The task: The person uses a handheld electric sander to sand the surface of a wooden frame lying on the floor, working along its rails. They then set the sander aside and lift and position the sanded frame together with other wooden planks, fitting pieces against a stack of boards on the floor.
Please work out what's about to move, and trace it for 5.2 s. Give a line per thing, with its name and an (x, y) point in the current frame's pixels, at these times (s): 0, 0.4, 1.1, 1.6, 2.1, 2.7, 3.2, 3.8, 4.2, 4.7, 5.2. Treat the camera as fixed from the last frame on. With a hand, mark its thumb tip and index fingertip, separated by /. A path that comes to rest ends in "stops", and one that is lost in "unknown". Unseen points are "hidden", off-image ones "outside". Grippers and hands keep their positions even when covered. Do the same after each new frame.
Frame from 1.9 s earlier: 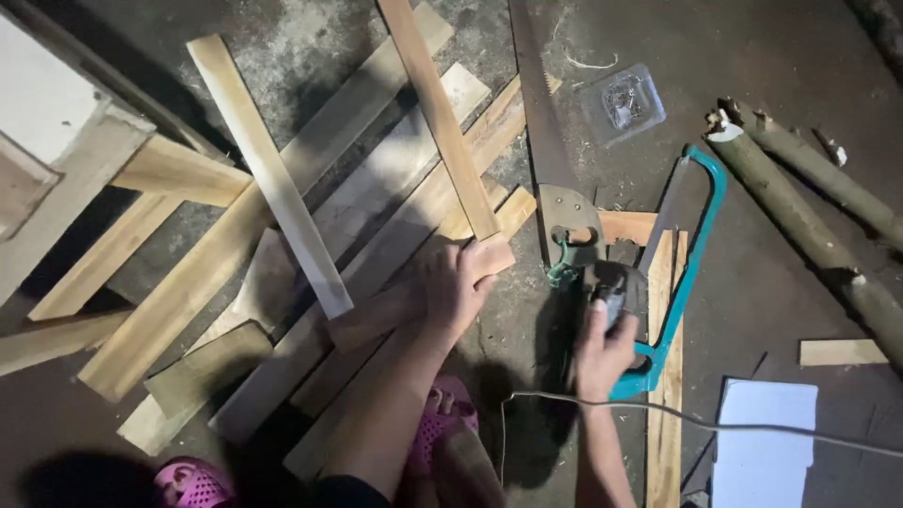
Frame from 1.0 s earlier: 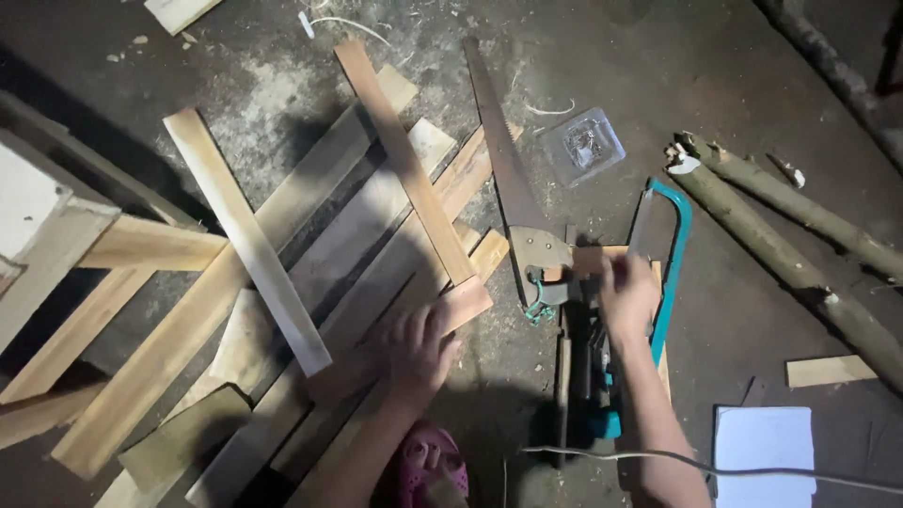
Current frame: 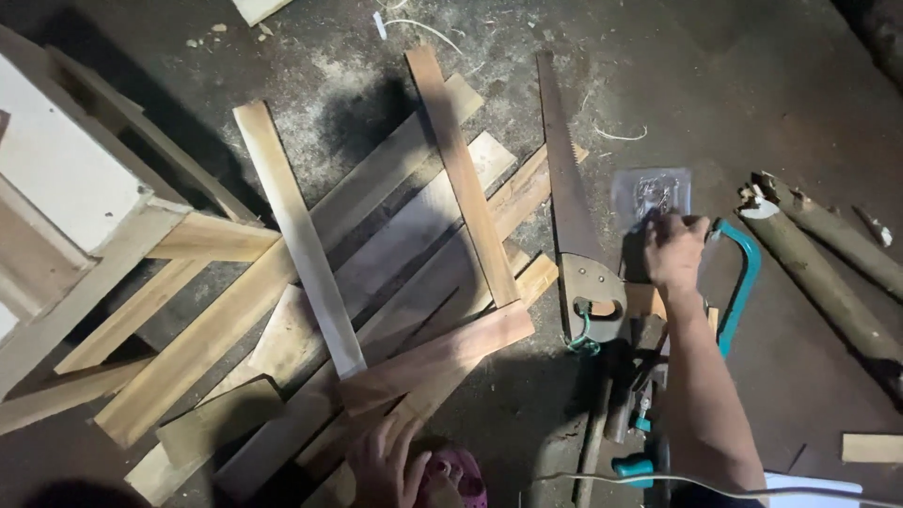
U-shaped wooden frame: (437, 358) (437, 358) (437, 358) (437, 358) (437, 358) (436, 348) (441, 346) (446, 338) stops
clear plastic box of nails: (652, 202) (642, 240) (648, 245) stops
left hand: (427, 455)/(416, 423) (429, 458)/(418, 423) (399, 456)/(388, 422) (396, 454)/(382, 422) (359, 422)/(342, 388) (352, 406)/(341, 375) (350, 388)/(329, 361) (356, 371)/(345, 361) (359, 364)/(347, 352) stops
right hand: (653, 229)/(660, 221) (654, 255)/(664, 228) (661, 255)/(667, 242) (658, 240)/(662, 234) (655, 285)/(658, 283) (491, 436)/(495, 441) (448, 429)/(450, 433) (441, 409)/(445, 408) (414, 419)/(427, 417) (408, 417)/(422, 422) (413, 411)/(422, 413)

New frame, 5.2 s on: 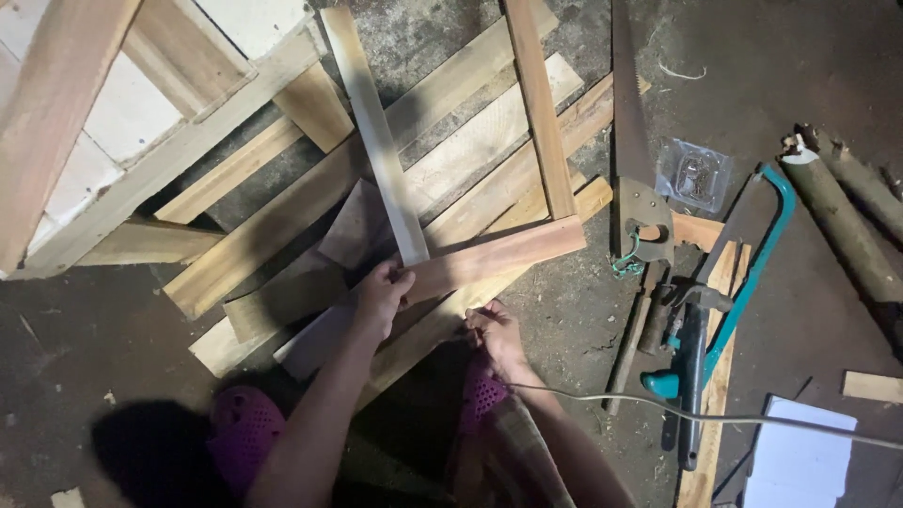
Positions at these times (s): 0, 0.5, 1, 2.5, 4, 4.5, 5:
U-shaped wooden frame: (494, 258) (501, 260) (510, 264) (540, 269) stops
left hand: (412, 271)/(403, 266) (421, 279)/(414, 273) (427, 283)/(416, 276) (460, 303)/(450, 301) (462, 301)/(452, 299) (489, 326)/(478, 284) (487, 329)/(475, 291)
right hand: (468, 310)/(476, 313) (475, 316)/(487, 319) (469, 308)/(477, 308) (633, 265)/(638, 256) (623, 236)/(626, 229) (621, 236)/(622, 233) (622, 239)/(624, 238)

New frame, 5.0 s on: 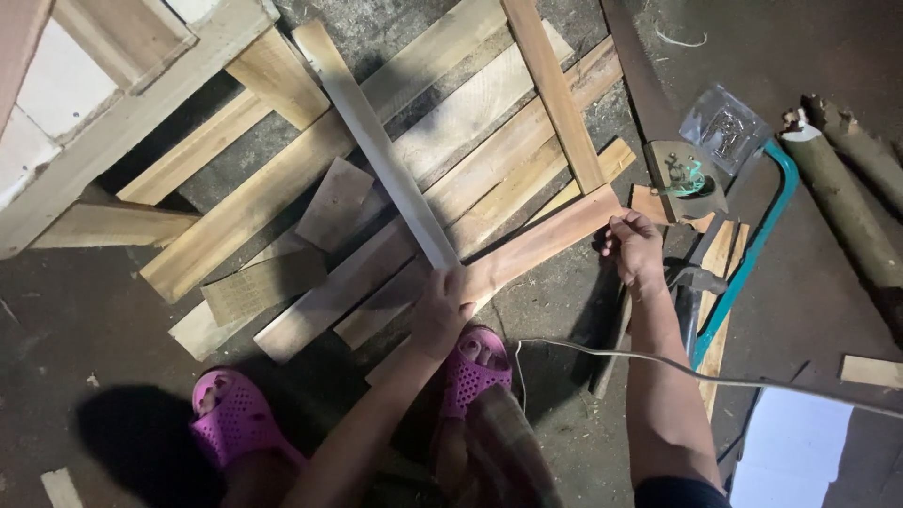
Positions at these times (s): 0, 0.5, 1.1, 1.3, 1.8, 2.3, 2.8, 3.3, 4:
left hand: (474, 312)/(460, 273) (477, 309)/(465, 272) (461, 317)/(451, 279) (465, 319)/(449, 282) (463, 313)/(452, 286) (468, 313)/(464, 292) (452, 317)/(454, 276) (450, 291)/(449, 279) (457, 289)/(455, 282)
right hand: (614, 217)/(616, 216) (613, 222)/(623, 223) (534, 291)/(536, 283) (500, 303)/(502, 298) (459, 292)/(465, 292) (454, 279)/(461, 283) (469, 272)/(471, 277) (452, 282)/(458, 282) (449, 290)/(455, 290)

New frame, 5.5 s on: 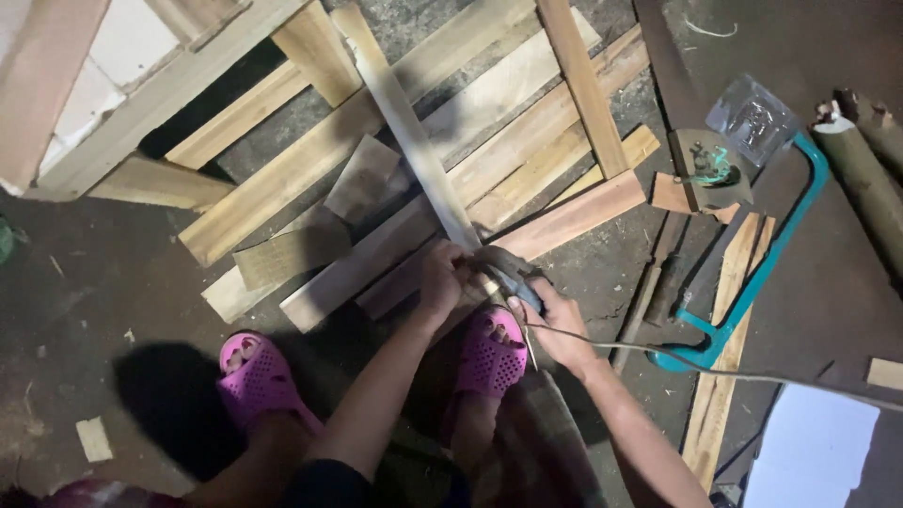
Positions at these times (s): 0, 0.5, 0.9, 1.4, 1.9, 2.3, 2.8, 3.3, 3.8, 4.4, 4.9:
left hand: (466, 252)/(467, 258) (468, 262)/(465, 270) (469, 271)/(463, 261) (473, 270)/(466, 270) (470, 270)/(465, 271) (468, 274)/(460, 271) (478, 264)/(473, 264) (476, 263)/(472, 260) (468, 272)/(462, 270) (463, 269)/(467, 273) (459, 267)/(461, 272)
right hand: (512, 303)/(520, 295) (511, 308)/(523, 298) (514, 305)/(526, 300) (509, 307)/(524, 308) (517, 313)/(540, 316) (522, 308)/(543, 314) (523, 315)/(542, 322) (518, 318)/(530, 311) (514, 315)/(528, 319) (501, 306)/(518, 308) (507, 307)/(524, 313)

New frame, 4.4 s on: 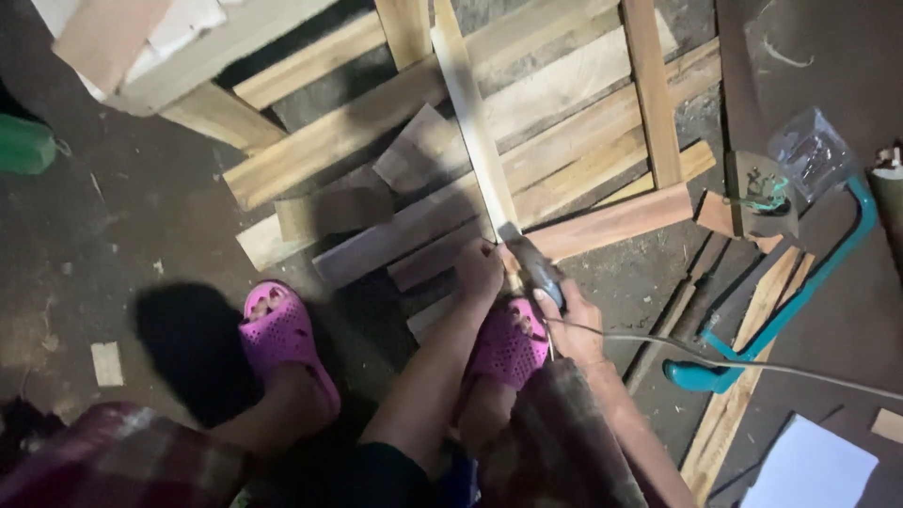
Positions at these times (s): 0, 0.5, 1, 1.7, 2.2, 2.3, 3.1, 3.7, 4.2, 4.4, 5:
claw hammer with dark handle: (540, 275) (548, 267) (561, 277) (564, 281) (545, 273) (548, 274) (583, 276) (756, 355) (741, 360) stops
left hand: (495, 250)/(497, 255) (491, 248)/(492, 253) (495, 251)/(496, 254) (497, 252)/(497, 256) (497, 254)/(498, 259) (485, 253)/(492, 264) (497, 252)/(495, 255) (515, 246)/(513, 253) (505, 246)/(502, 254) (506, 242)/(499, 254) (497, 246)/(495, 251)
right hand: (538, 290)/(553, 295) (546, 292)/(560, 300) (553, 303)/(571, 301) (555, 307)/(573, 310) (541, 295)/(560, 300) (547, 292)/(563, 297) (569, 296)/(582, 307) (725, 359)/(728, 374) (722, 356)/(752, 351) (686, 266)/(696, 268) (688, 215)/(687, 227)

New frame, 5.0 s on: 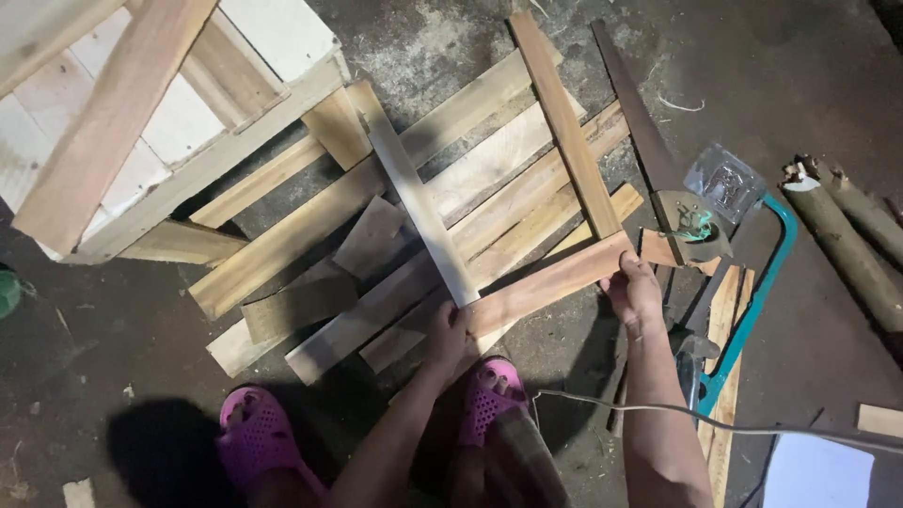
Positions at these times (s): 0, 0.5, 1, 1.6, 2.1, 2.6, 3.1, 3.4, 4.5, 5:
U-shaped wooden frame: (546, 285) (539, 288) (532, 300) (529, 307) (520, 308) (523, 305) (534, 295) stops
left hand: (463, 310)/(463, 314) (466, 308)/(454, 300) (449, 322)/(439, 302) (443, 332)/(435, 309) (448, 329)/(425, 313) (450, 339)/(428, 321) (461, 330)/(438, 316) (467, 331)/(441, 318) (441, 341)/(431, 326) (446, 326)/(435, 309)
right hand: (629, 253)/(630, 265) (625, 256)/(624, 253) (617, 279)/(614, 268) (613, 283)/(608, 277) (599, 267)/(606, 264) (598, 271)/(603, 264) (654, 289)/(660, 287) (730, 298)/(733, 300) (727, 200)/(729, 213) (734, 203)/(730, 198)

